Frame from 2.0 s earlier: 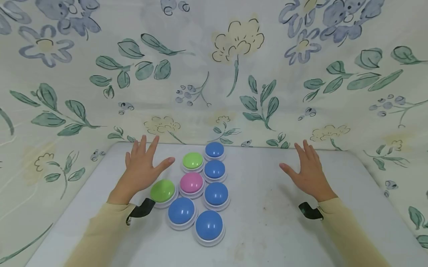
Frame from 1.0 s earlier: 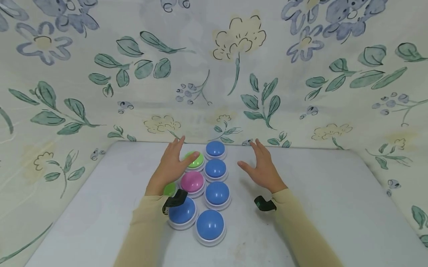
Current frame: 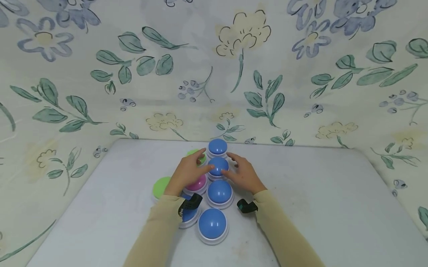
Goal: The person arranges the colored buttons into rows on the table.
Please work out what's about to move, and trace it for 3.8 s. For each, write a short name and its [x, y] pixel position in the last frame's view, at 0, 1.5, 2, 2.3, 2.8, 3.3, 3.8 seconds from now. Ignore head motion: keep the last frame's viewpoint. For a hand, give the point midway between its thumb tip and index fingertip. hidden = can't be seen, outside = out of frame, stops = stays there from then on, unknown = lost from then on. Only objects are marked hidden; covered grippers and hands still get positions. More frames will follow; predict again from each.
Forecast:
blue dome button with white base: [218, 167] [219, 167] [219, 165] [221, 161] [227, 158] [242, 158] [257, 158]
left hand: [199, 157] [205, 164] [204, 163] [207, 159] [212, 157] [226, 156] [241, 156]
right hand: [213, 161] [211, 165] [213, 163] [215, 160] [220, 158] [234, 157] [249, 158]

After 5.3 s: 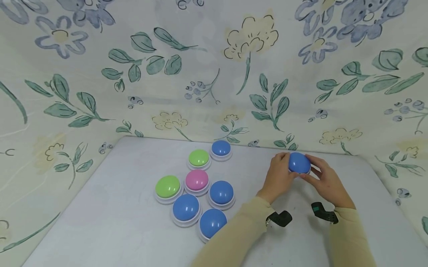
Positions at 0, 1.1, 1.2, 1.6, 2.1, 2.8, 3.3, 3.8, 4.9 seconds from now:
blue dome button with white base: [300, 164] [306, 170] [306, 170] [305, 172] stops
left hand: [281, 161] [288, 167] [288, 167] [287, 169] [285, 169] [275, 155] [255, 147] [235, 143] [210, 142]
right hand: [290, 164] [297, 168] [297, 169] [296, 171] [296, 170] [297, 164] [280, 161] [260, 160] [224, 148]

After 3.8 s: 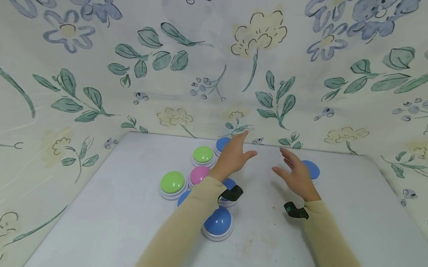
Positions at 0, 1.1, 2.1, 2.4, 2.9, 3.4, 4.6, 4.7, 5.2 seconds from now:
blue dome button with white base: [223, 145] [223, 145] [226, 146] [226, 146] [226, 146] [228, 144] [245, 150] [247, 151] [258, 156]
left hand: [240, 141] [214, 139] [211, 143] [212, 144] [213, 144] [214, 142] [230, 148] [232, 149] [242, 154]
right hand: [265, 158] [229, 146] [218, 143] [217, 144] [218, 144] [220, 143] [237, 150] [239, 151] [248, 156]

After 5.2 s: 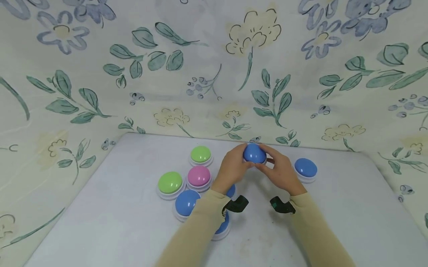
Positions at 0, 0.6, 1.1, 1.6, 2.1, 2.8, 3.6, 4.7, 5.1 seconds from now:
blue dome button with white base: [255, 154] [265, 158] [272, 160] [279, 161] [280, 164] stops
left hand: [239, 153] [249, 156] [255, 159] [262, 159] unknown
right hand: [245, 154] [256, 157] [263, 160] [270, 160] [272, 162] [271, 164] [272, 164] [272, 160] [267, 159]

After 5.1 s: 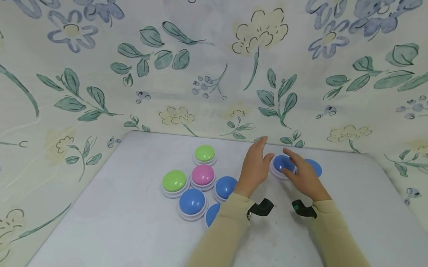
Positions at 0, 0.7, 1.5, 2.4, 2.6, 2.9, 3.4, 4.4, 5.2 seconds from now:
green dome button with white base: [205, 154] [205, 154] [205, 154] [205, 154] [205, 154] [205, 154] [204, 153] [207, 150] [214, 151]
left hand: [257, 145] [227, 139] [196, 142] [191, 150] [191, 151] [191, 151] [193, 152] [196, 148] [201, 148]
right hand: [271, 160] [250, 153] [223, 150] [201, 149] [200, 151] [198, 152] [196, 152] [198, 150] [205, 149]

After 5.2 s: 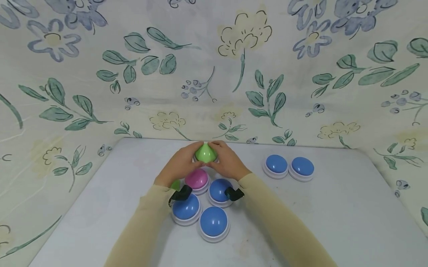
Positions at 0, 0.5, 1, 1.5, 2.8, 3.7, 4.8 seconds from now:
green dome button with white base: [205, 154] [212, 155] [222, 157] [230, 159] [246, 157] [252, 162] [251, 162]
left hand: [193, 152] [199, 153] [209, 156] [218, 157] [234, 159] [239, 163] [239, 162]
right hand: [197, 153] [203, 154] [213, 157] [221, 158] [236, 157] [241, 161] unknown

